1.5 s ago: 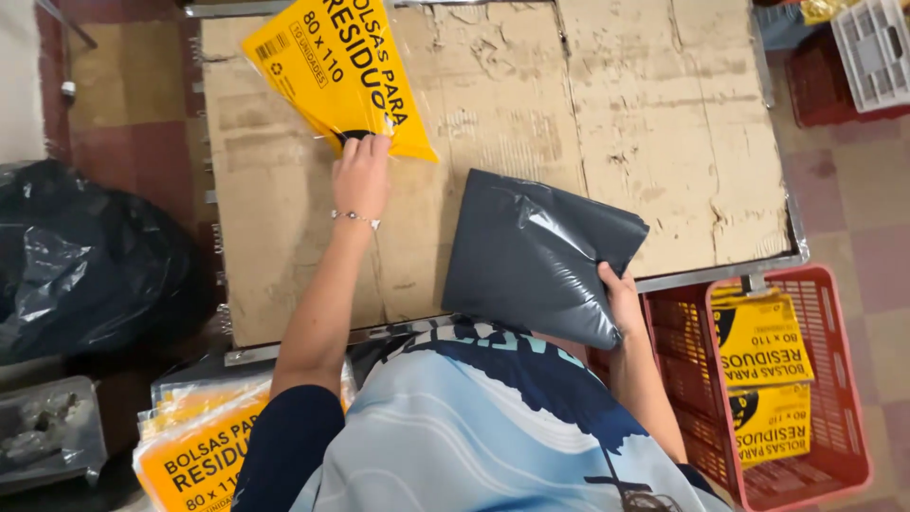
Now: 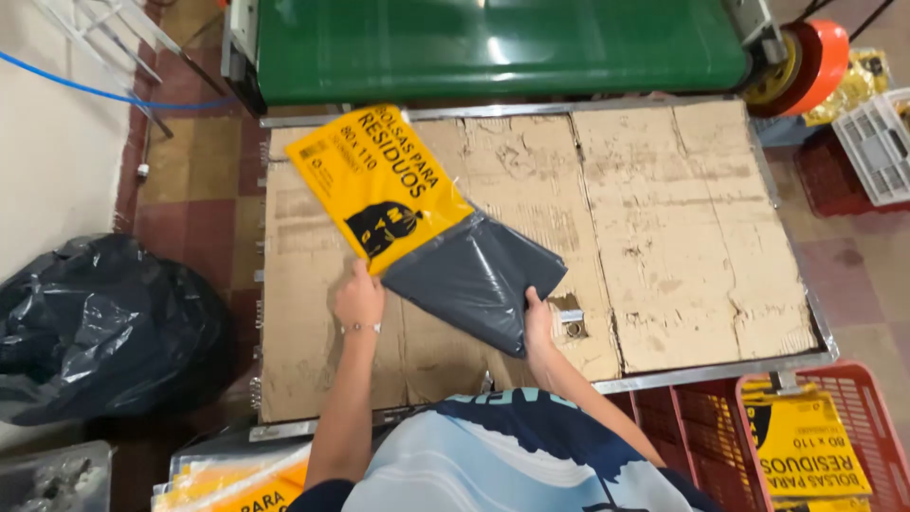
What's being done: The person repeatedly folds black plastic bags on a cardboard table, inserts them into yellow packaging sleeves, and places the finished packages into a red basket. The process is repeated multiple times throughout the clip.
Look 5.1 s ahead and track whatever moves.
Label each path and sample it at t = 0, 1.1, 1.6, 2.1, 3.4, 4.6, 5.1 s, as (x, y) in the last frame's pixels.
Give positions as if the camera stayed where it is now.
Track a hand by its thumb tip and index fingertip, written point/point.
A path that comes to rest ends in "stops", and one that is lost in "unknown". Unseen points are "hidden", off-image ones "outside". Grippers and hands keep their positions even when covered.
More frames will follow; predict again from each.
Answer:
folded black plastic bag: (476, 282) (434, 335) (490, 320) hidden hidden hidden hidden
yellow printed packaging sleeve: (381, 185) (391, 230) (487, 240) (478, 264) (789, 438) stops
left hand: (374, 278)/(364, 267) (362, 341)/(362, 308) (425, 322)/(438, 299) (489, 386)/(504, 385) (460, 378)/(479, 375) (383, 277)/(385, 276) (384, 273)/(385, 274)
right hand: (527, 283)/(530, 289) (478, 264)/(490, 276) (562, 301)/(560, 317) (502, 333)/(493, 348) (650, 386)/(647, 406) (615, 284)/(627, 272) (619, 282)/(630, 271)

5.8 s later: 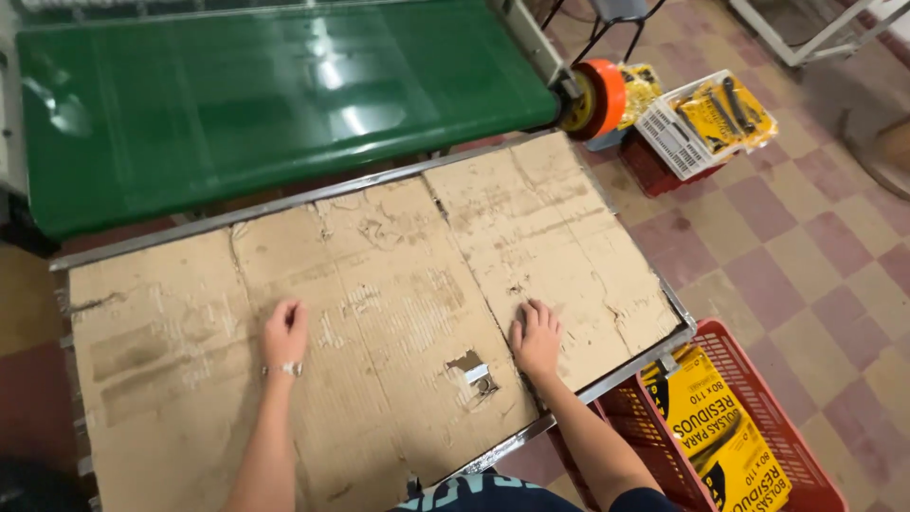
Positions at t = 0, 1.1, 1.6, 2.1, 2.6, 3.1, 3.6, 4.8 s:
black plastic bag: hidden (239, 143) (223, 356) (252, 407) (288, 349) (304, 377) (328, 340) (323, 361)
left hand: (301, 307)/(299, 304) (223, 253)/(250, 254) (296, 504)/(289, 487) (128, 297)/(144, 299) (184, 480)/(160, 503) outside (356, 318)/(325, 280) (128, 373)/(106, 352)
right hand: (514, 323)/(521, 305) (517, 326)/(524, 308) (459, 330)/(480, 293) (547, 310)/(536, 300) (501, 355)/(508, 358) (519, 381)/(530, 385) (423, 232)/(427, 202) (426, 287)/(418, 258)

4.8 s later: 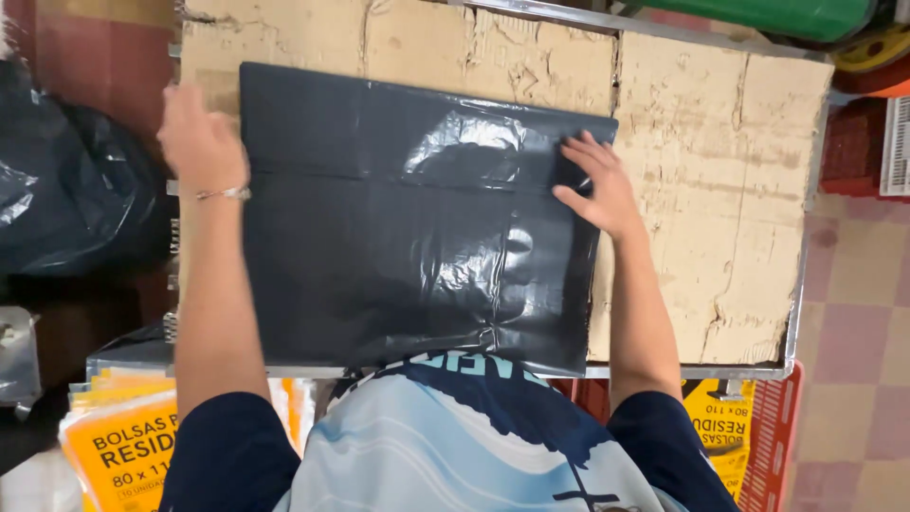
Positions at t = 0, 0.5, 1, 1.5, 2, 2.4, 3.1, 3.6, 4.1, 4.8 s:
black plastic bag: (422, 228) (429, 222) (430, 188) (416, 236) (408, 231) (415, 235) (433, 237) (463, 281) (525, 261) (495, 321)
left hand: (225, 116)/(210, 82) (296, 81)/(287, 47) (230, 32)/(226, 41) (246, 293)/(249, 294) (414, 300)/(422, 264) (442, 234)/(445, 192) (329, 302)/(337, 290) (410, 218)/(412, 255) (433, 236)/(422, 233) (459, 338)/(462, 322)
right hand: (551, 187)/(560, 147) (578, 136)/(590, 105) (673, 123)/(673, 121) (595, 326)/(594, 323) (432, 294)/(450, 244) (455, 225)/(480, 185) (379, 322)/(400, 261) (423, 351)/(419, 339) (499, 341)/(503, 342) (554, 284)/(566, 258)

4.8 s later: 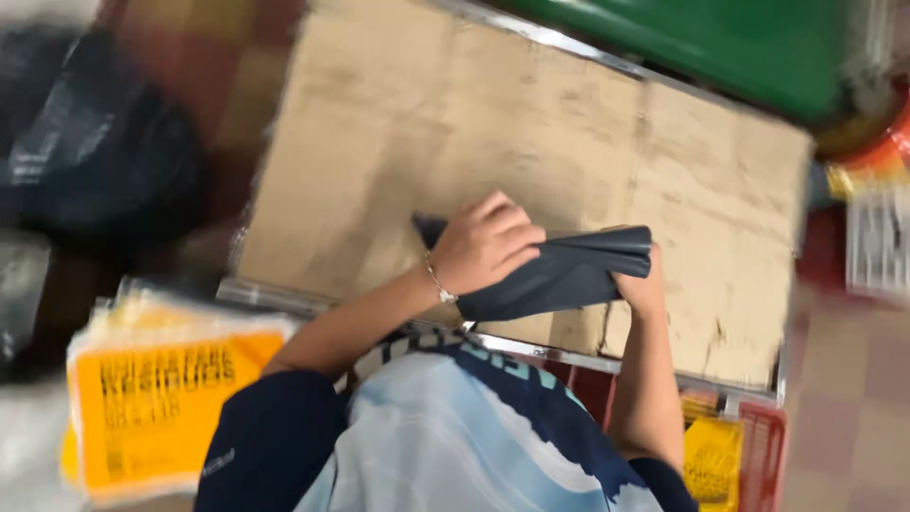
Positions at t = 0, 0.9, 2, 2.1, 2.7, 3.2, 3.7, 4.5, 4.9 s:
black plastic bag: (547, 267) (490, 212) (462, 241) (473, 242) (596, 259) (581, 275) (553, 284) (514, 284) (518, 244)
yellow printed packaging sleeve: (168, 405) (159, 408) (414, 91) (437, 102) (441, 119) (443, 21) (456, 90) (425, 117) (431, 101)
left hand: (535, 249)/(537, 238) (290, 373)/(263, 381) (436, 165)/(432, 164) (437, 169)/(432, 168) (447, 184)/(448, 184) (418, 43)/(430, 19) (464, 176)/(460, 180) (446, 185)/(441, 185) (408, 198)/(402, 188)
right hand: (593, 256)/(604, 235) (535, 217)/(545, 219) (517, 252)/(518, 247) (527, 255)/(529, 249) (634, 304)/(639, 299) (627, 318)/(630, 314) (601, 316)/(602, 312) (566, 306)/(568, 302) (556, 284)/(556, 283)

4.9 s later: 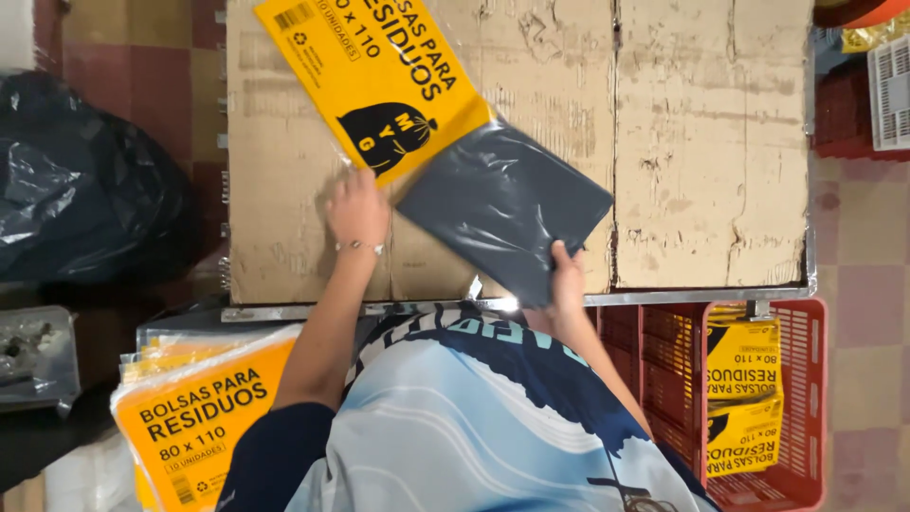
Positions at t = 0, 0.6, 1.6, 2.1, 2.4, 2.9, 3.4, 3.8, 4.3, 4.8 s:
black plastic bag: (505, 210) (431, 229) hidden hidden hidden hidden hidden hidden hidden hidden
yellow printed packaging sleeve: (377, 82) (361, 71) (507, 142) (543, 198) (757, 364) (758, 427) stops
left hand: (382, 190)/(374, 181) (338, 200)/(338, 171) (440, 245)/(457, 236) (474, 273)/(486, 253) (480, 260)/(488, 252) (490, 269)/(498, 259) (472, 259)/(481, 251) (433, 254)/(445, 246) (429, 196)/(437, 191) (448, 39)/(448, 41)
right hand: (552, 243)/(553, 241) (472, 129)/(475, 126) (544, 250)/(532, 258) (574, 245)/(560, 227) (818, 394)/(809, 369) (678, 446)/(674, 449) (578, 275)/(575, 297) (573, 178)/(592, 163) (587, 183)/(609, 164) (597, 189)/(610, 163)

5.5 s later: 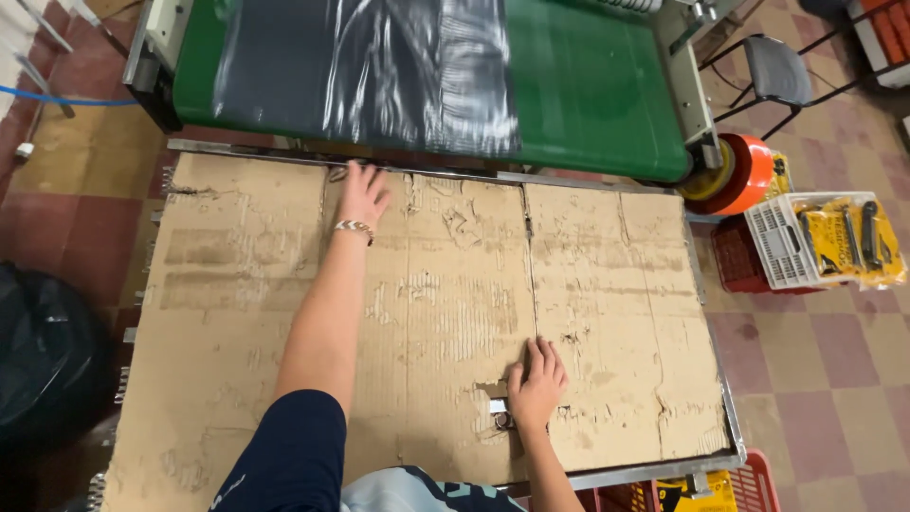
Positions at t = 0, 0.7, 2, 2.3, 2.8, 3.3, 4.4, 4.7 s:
black plastic bag: (370, 68) (339, 314) (372, 313) (375, 328) (375, 334) (382, 328) (369, 352) (374, 342)
left hand: (350, 163)/(361, 165) (243, 428)/(262, 387) (186, 481)/(173, 503) (214, 432)/(191, 430) (393, 297)/(389, 258) (358, 258)/(351, 221) (307, 263)/(304, 229) (243, 226)/(238, 222)
right hand: (519, 365)/(529, 342) (522, 377)/(541, 353) (538, 451)/(540, 458) (538, 437)/(550, 440) (490, 220)/(511, 192) (499, 219)/(504, 214) (473, 270)/(484, 236) (508, 245)/(512, 239)

